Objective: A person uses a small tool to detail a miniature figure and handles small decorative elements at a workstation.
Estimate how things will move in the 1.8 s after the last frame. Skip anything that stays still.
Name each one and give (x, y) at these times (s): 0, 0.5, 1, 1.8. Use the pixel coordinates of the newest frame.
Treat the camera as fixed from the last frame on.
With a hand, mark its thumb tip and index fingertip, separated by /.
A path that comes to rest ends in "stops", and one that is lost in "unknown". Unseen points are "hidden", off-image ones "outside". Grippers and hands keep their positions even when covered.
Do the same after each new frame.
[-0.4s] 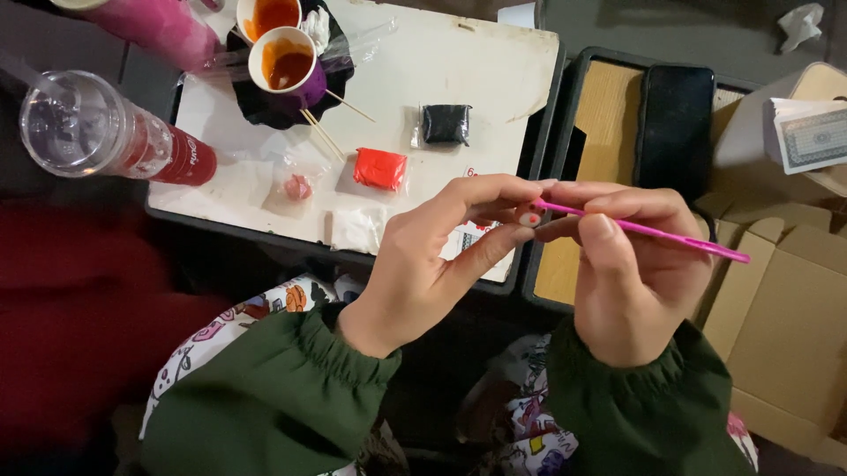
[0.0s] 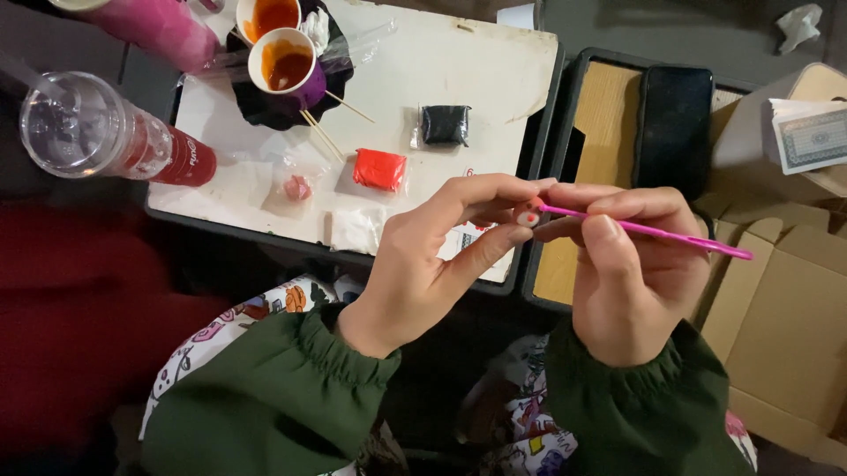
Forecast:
pink sculpting tool: (644, 230) (695, 215) outside (693, 180)
miniature clay figure: (528, 214) (515, 203) (455, 193) (440, 194)
left hand: (522, 231)/(532, 189) (511, 225)/(528, 177) (463, 203)/(455, 187) (450, 201)/(448, 186)
right hand: (600, 218)/(598, 212) (650, 197)/(651, 195) (829, 173)/(828, 167) (643, 163)/(625, 160)

